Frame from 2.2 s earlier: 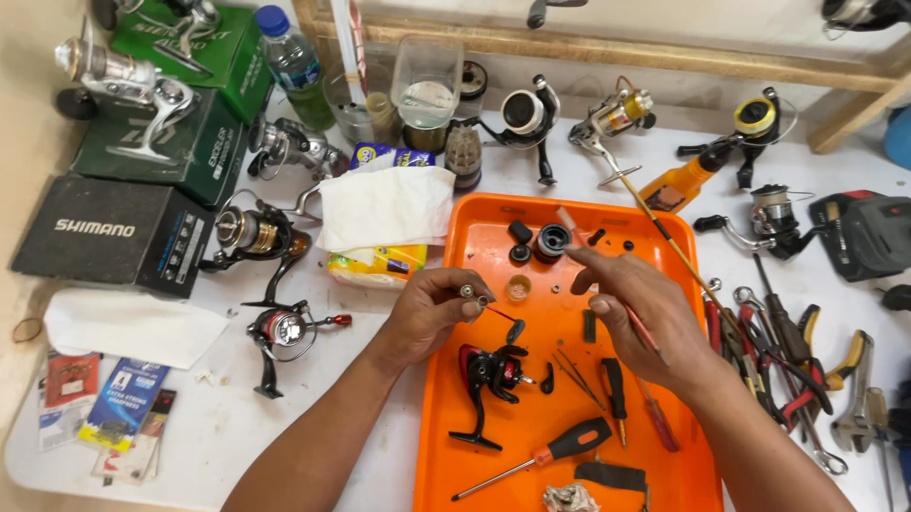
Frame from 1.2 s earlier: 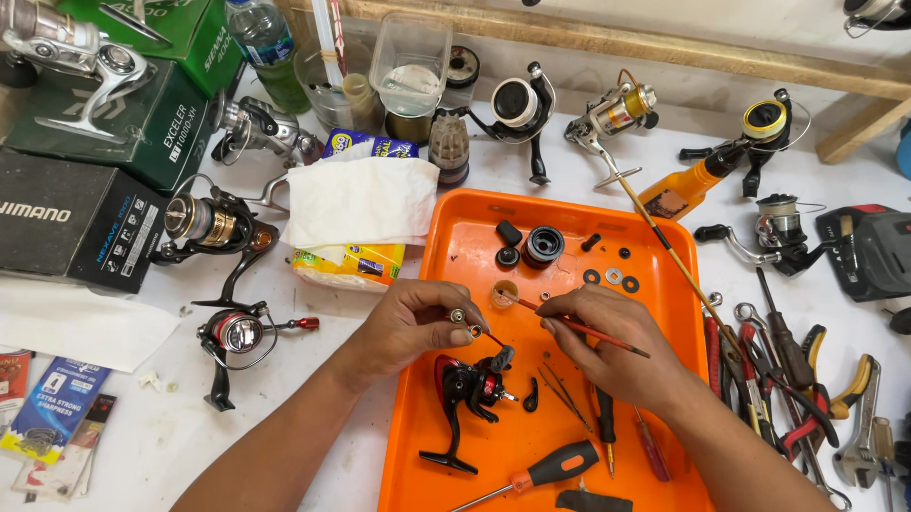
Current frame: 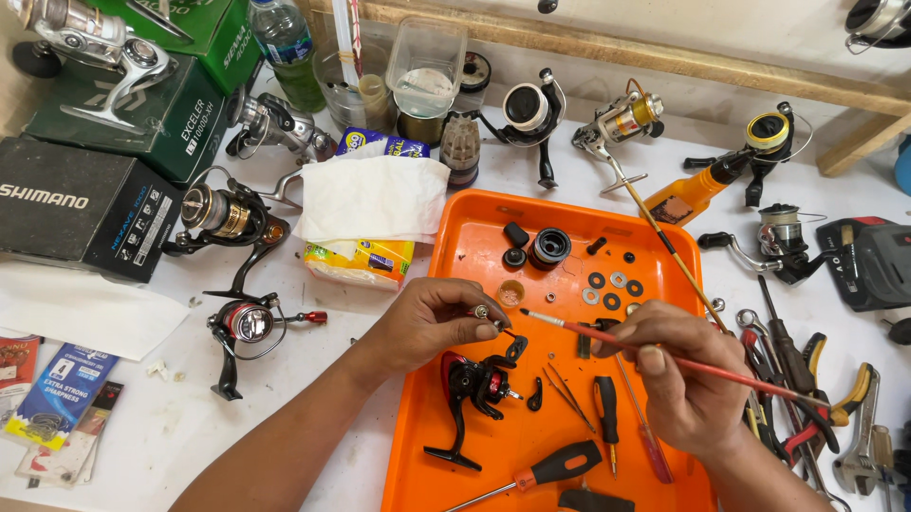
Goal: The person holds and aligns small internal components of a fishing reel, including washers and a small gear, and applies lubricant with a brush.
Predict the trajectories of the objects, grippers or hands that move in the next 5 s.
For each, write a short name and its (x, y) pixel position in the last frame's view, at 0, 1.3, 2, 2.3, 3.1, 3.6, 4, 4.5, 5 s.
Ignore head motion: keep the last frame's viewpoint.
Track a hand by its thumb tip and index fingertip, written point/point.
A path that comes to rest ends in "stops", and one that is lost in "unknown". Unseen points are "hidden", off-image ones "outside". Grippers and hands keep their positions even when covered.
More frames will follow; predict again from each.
red-handled brush: (672, 360) (639, 395) (648, 373) (641, 388) (608, 244) (630, 251) (661, 249) (656, 254) (685, 233)
red bail wire with silver line roller: (492, 321) (493, 319) (491, 321) (489, 315) (488, 303) (494, 315) stops
long golden-handled brush: (668, 245) (668, 245) (668, 245) (668, 245) (668, 245) (668, 245) (668, 245) (668, 245) (678, 261)
right hand: (650, 350)/(629, 337) (613, 387)/(591, 368) (621, 362)/(601, 355) (613, 382)/(599, 363) (637, 285)/(603, 269) (644, 270)/(639, 251) (674, 269)/(676, 251) (663, 276)/(665, 257) (698, 259)/(699, 245)

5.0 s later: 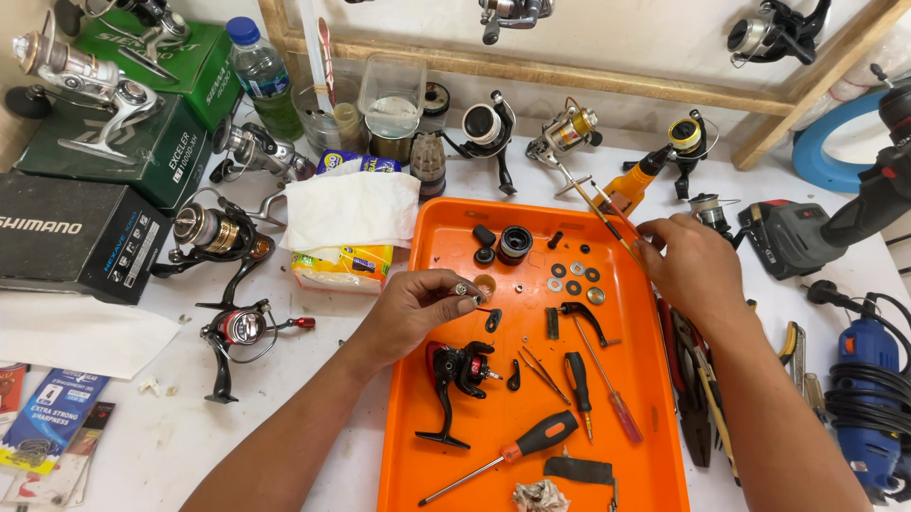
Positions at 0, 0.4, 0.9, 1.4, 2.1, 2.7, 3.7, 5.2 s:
red-handled brush: (628, 223) (613, 228) (582, 267) (580, 266) (551, 272) (542, 255) (442, 227) (452, 221)
red bail wire with silver line roller: (471, 296) (472, 294) (471, 295) (471, 295) (470, 297) (470, 301) (491, 343) (495, 324)
long golden-handled brush: (618, 236) (615, 233) (590, 250) (589, 252) (575, 248) (561, 237) hidden (586, 258)
left hand: (478, 304)/(482, 295) (478, 304)/(482, 296) (479, 304)/(484, 297) (479, 304)/(484, 297) (481, 305)/(485, 298) (479, 310)/(483, 303) (502, 352)/(504, 341) (507, 335)/(515, 324)
right hand: (641, 244)/(640, 232) (627, 245)/(627, 235) (605, 263)/(603, 251) (601, 258)/(604, 252) (561, 281)/(569, 274) (553, 270)/(567, 272) (469, 218)/(459, 219) (512, 333)/(506, 324)

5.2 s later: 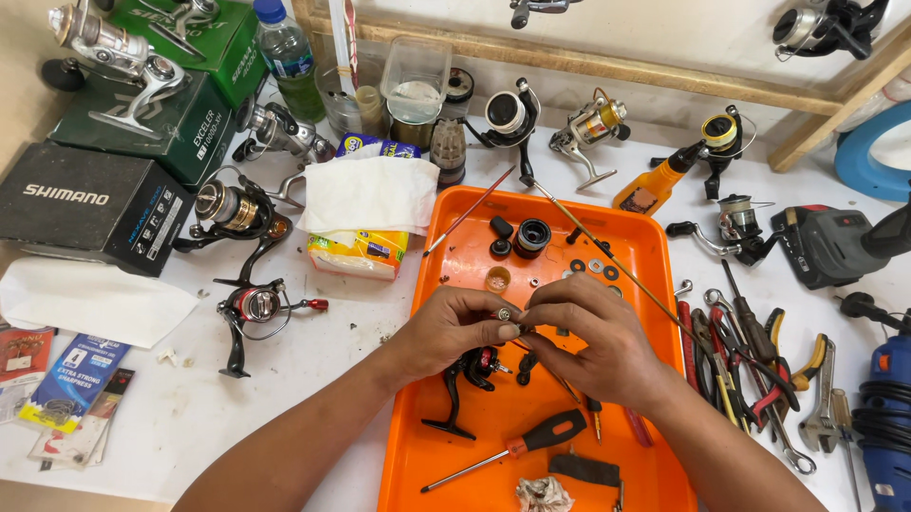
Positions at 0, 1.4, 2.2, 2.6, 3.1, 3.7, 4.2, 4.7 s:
red bail wire with silver line roller: (507, 317) (519, 320) (520, 314) (524, 323) (524, 323) (504, 297) (495, 286) (500, 288)
left hand: (518, 329)/(528, 318) (511, 326)/(513, 317) (517, 322)/(516, 316) (521, 327)/(522, 322) (521, 326)/(521, 323) (500, 305)/(500, 301) (483, 286)/(493, 273) (488, 291)/(500, 280)
right hand: (524, 327)/(518, 318) (534, 322)/(531, 303) (533, 309)/(528, 308) (531, 323)/(535, 317) (530, 324)/(532, 317) (559, 282)/(557, 283) (544, 335)/(541, 329) (539, 325)/(546, 321)

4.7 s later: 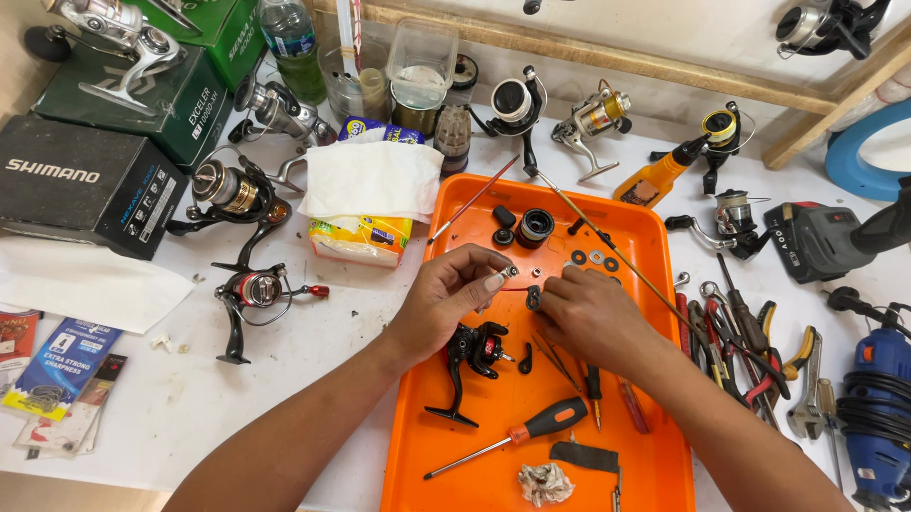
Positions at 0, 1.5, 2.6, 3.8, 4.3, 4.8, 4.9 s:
red bail wire with silver line roller: (508, 276) (508, 277) (515, 292) (518, 290) (527, 299) (516, 286) (511, 276)
left hand: (496, 279)/(507, 268) (504, 284)/(514, 265) (511, 297)/(520, 287) (511, 295)/(517, 290) (529, 304)/(529, 298) (514, 290)/(517, 284) (507, 282)/(512, 279)
right hand: (541, 314)/(549, 310) (528, 279)/(517, 270) (530, 287)/(530, 296) (529, 298)/(524, 283) (534, 295)/(538, 299) (538, 312)/(541, 310) (539, 334)/(546, 325)

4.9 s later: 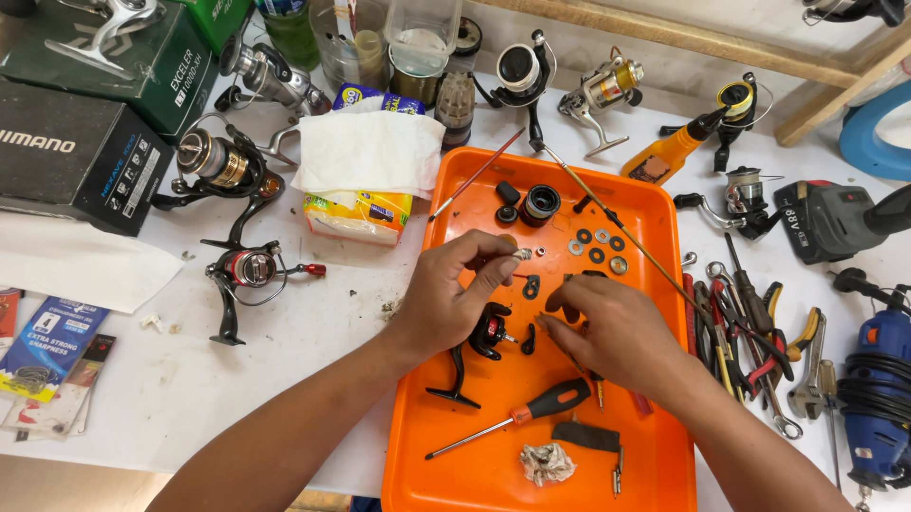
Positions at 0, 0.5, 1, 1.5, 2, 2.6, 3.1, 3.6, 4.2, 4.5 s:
red bail wire with silver line roller: (520, 256) (506, 236) (540, 280) (538, 285) (543, 291) (540, 291) (540, 289) (524, 271) (516, 261) (502, 251)
small black teardrop-shaped bail arm: (528, 340) (534, 329) (597, 297) (569, 314) (568, 314) (570, 315) (567, 321) (564, 309) (557, 287) (552, 292)
left hand: (515, 262)/(520, 259) (506, 256)/(517, 242) (544, 314)/(553, 289) (544, 312)/(543, 295) (546, 318)/(551, 301) (545, 324)/(547, 302) (550, 324)/(553, 304) (541, 300)/(531, 287) (527, 271)/(514, 303) (539, 302)/(498, 290)
right hand: (546, 316)/(552, 307) (533, 335)/(537, 326) (601, 296)/(593, 281) (577, 304)/(573, 292) (571, 305)/(567, 292) (575, 308)/(566, 293) (570, 325)/(563, 299) (565, 314)/(550, 291) (558, 310)/(561, 296) (556, 309)/(558, 294)

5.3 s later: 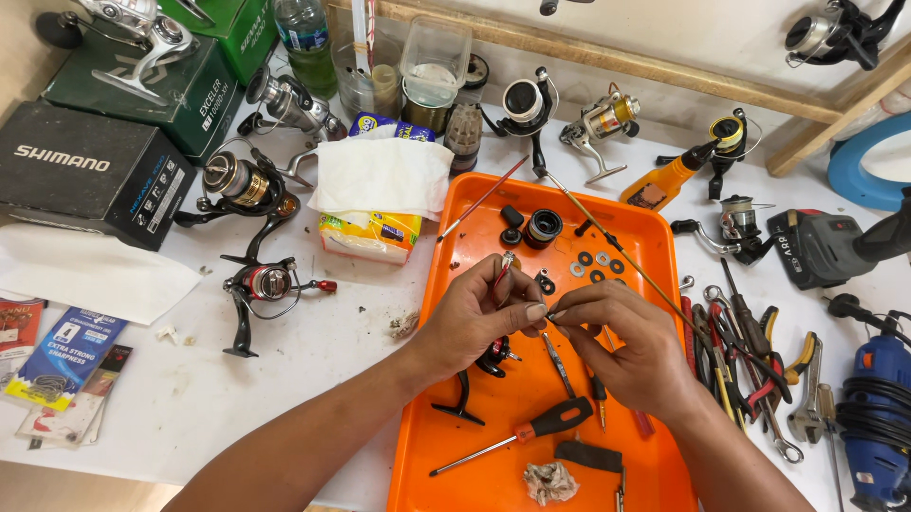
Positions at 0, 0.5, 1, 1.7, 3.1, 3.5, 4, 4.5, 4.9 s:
red-handled brush: (483, 198) (483, 198) (479, 196) (623, 227) (642, 291) (630, 291) (622, 299) (621, 299) (613, 319)
red bail wire with silver line roller: (504, 265) (509, 270) (503, 267) (455, 232) (462, 237) (471, 242) (478, 245) stops
small black teardrop-shaped bail arm: (545, 317) (554, 325) (548, 321) (509, 261) (512, 262) (515, 265) stops
left hand: (543, 309)/(506, 302) (543, 314)/(505, 304) (532, 310)/(496, 299) (497, 255)/(472, 257) (500, 262)/(480, 264) (504, 264)/(472, 276) (509, 265)/(479, 278) stops
right hand: (561, 322)/(557, 319) (559, 222)/(557, 212) (484, 189)/(494, 193) (581, 248)/(572, 236) (589, 276)/(578, 264) (577, 275)/(567, 266) (567, 282)/(557, 271) (570, 280)/(558, 271) (571, 297)/(552, 293)

